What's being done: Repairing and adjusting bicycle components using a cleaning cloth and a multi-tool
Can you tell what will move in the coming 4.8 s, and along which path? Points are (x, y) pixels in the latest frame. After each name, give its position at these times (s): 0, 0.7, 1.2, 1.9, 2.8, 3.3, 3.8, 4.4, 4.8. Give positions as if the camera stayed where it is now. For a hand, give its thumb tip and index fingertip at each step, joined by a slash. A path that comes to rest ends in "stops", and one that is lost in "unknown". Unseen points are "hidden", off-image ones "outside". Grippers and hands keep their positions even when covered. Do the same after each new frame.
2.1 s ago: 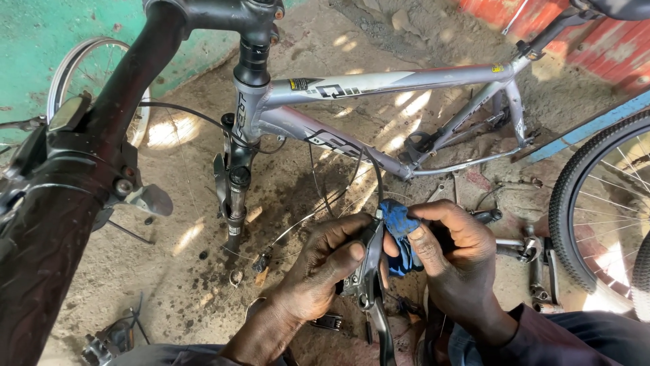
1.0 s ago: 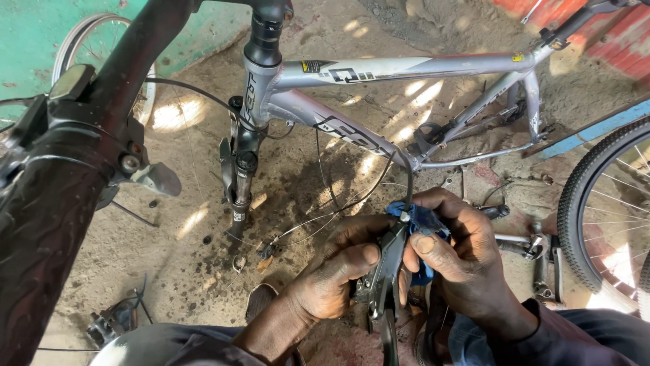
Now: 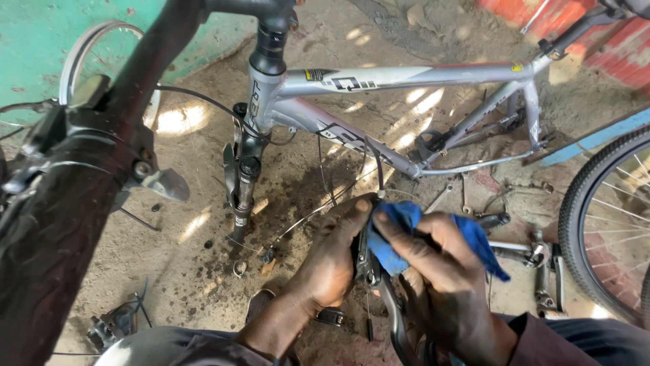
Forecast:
blue cleaning cloth: (406, 232) (418, 230) (376, 240) (387, 247) (380, 225) (386, 209) (426, 225) (376, 247) (376, 247)
black brake lever with hose: (372, 262) (380, 244) (372, 232) (366, 227) (374, 236) (389, 244) (395, 249) (410, 212) (536, 216)
left hand: (358, 207)/(389, 203) (357, 199)/(380, 193) (379, 214)/(387, 210) (352, 195)/(368, 199) (356, 193)/(372, 219) (365, 199)/(388, 234) (357, 199)/(390, 202) (377, 198)/(377, 202) (319, 241)/(320, 201)
right hand: (381, 251)/(383, 227) (429, 242)/(409, 211) (409, 250)/(386, 233) (389, 243)/(384, 231) (382, 212)/(387, 221) (378, 226)/(376, 216) (438, 187)/(427, 202) (397, 232)/(416, 190) (522, 248)/(506, 228)

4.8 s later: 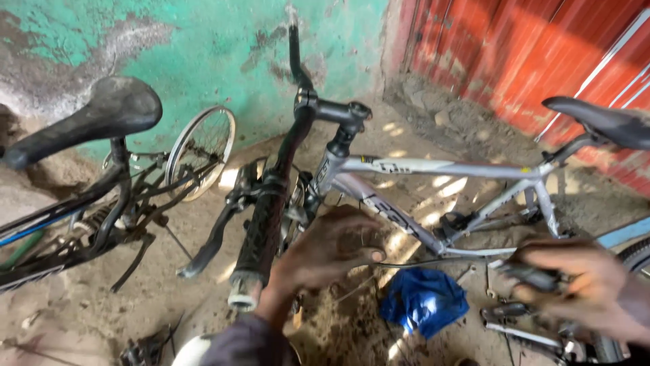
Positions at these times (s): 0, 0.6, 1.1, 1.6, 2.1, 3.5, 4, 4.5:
black brake lever with hose: (532, 277) (489, 215) (417, 112) (295, 70) (381, 135) (366, 197) (349, 188) (392, 216)
left hand: (377, 263)/(378, 239) (237, 305)/(261, 292) (152, 194)/(170, 221) (206, 122)/(222, 144) (261, 135)/(260, 108) (266, 135)/(271, 120) (262, 134)/(263, 122) (275, 162)/(267, 150)

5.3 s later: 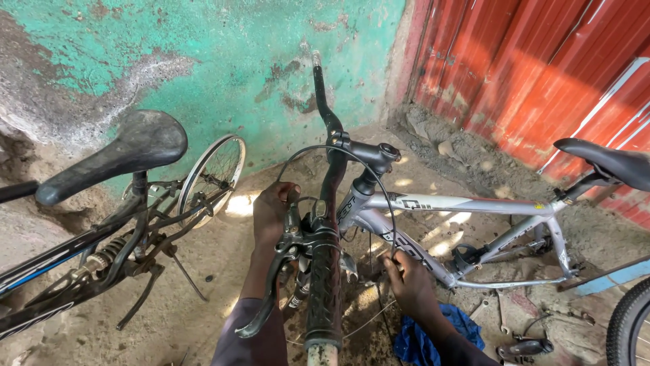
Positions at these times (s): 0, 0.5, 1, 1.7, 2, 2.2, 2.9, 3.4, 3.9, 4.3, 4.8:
black brake lever with hose: (390, 272) (378, 275) (384, 279) (409, 245) (396, 231) (403, 245) hidden hidden (509, 241) (401, 214) (452, 184)
silver bicycle frame with black handlebar: (445, 204) (445, 204) (445, 204) (457, 213) (454, 213) (459, 222) (548, 276) (534, 274) (503, 283) stops
left hand: (291, 189)/(295, 190) (298, 197)/(293, 205) (293, 175)/(318, 186) (295, 169)/(313, 206) (302, 172)/(315, 205) (294, 178)/(316, 209) (355, 201)/(361, 196) (356, 215)/(356, 236) (348, 197)/(366, 192) (326, 168)/(329, 176) (320, 174)/(317, 188)
right hand: (387, 264)/(384, 260) (388, 251)/(381, 245) (401, 242)/(389, 242) (369, 168)/(372, 152) (355, 161)/(348, 149) (364, 176)/(355, 159) (398, 283)/(401, 245) (411, 316)/(420, 305) (393, 171)/(400, 169) (400, 186)/(400, 182) (425, 160)/(420, 164)

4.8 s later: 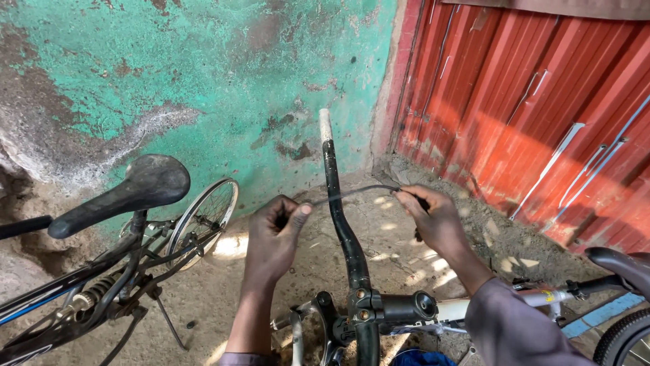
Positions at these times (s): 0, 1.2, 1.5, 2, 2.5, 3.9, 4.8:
black brake lever with hose: (420, 219) (295, 157) (283, 158) (302, 213) (274, 228) (357, 288) hidden
silver bicycle frame with black handlebar: (467, 307) (503, 321) (515, 328) (454, 324) (446, 277) (443, 247) (434, 240)
left hand: (309, 209)/(306, 221) (296, 180)/(294, 180) (287, 174)/(288, 174) (317, 226)/(329, 225) (289, 229)/(298, 231) (355, 287)/(357, 289) (388, 354)/(369, 344)
right hand: (399, 199)/(395, 202) (344, 263)/(354, 251) (349, 265)/(361, 253) (341, 243)/(356, 213) (346, 202)/(339, 212) (345, 214)/(345, 179) outside

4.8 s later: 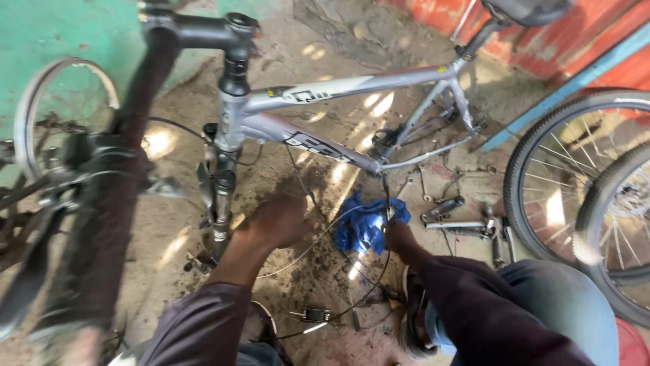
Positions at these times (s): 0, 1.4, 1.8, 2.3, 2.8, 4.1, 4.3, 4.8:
blue cleaning cloth: (368, 224) (353, 158) (336, 175) (374, 191) (351, 175) (337, 197) (354, 186) (362, 164)
silver bicycle frame with black handlebar: (347, 87) (347, 87) (347, 87) (359, 86) stops
left hand: (313, 227)/(295, 222) (339, 215)/(337, 173) (323, 208)/(323, 208) (311, 116)/(305, 90) (315, 118)/(292, 80) (314, 125)/(296, 80) stops
right hand: (380, 228)/(385, 236) (351, 193)/(353, 190) (360, 184)/(336, 189) (380, 201)/(378, 198) (367, 155)/(356, 166) (364, 186)/(351, 189) (374, 171)/(365, 183) (348, 168)/(338, 179)

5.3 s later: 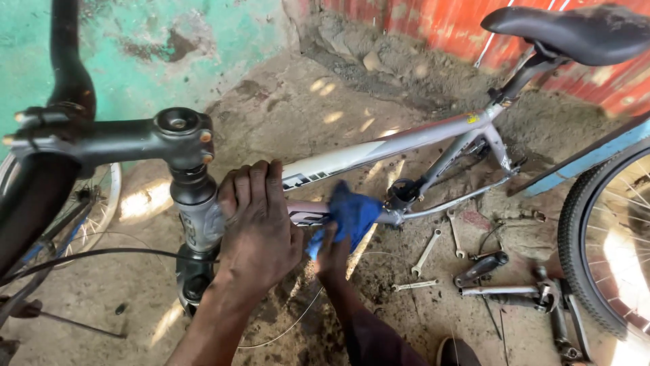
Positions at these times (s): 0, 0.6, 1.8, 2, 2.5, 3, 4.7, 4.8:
blue cleaning cloth: (347, 217) (333, 219) (251, 202) (255, 189) (220, 153) (116, 192) (462, 314) (462, 314)
silver bicycle frame with black handlebar: (357, 156) (327, 166) (342, 158) (344, 157) (369, 140) (360, 141) (347, 159) (339, 165)
left hand: (296, 225)/(276, 165) (182, 225)/(158, 202) (208, 222)/(188, 182) (209, 212)/(192, 181) (218, 192)/(209, 181) (235, 183)/(233, 186) (123, 335)/(135, 312) (125, 339)/(137, 323)
right hand: (338, 228)/(336, 208) (291, 235)/(312, 206) (218, 232)/(243, 235) (219, 229)/(248, 191) (172, 150)/(193, 124) (108, 237)/(27, 204) (363, 340)/(360, 336) (354, 344)/(353, 343)

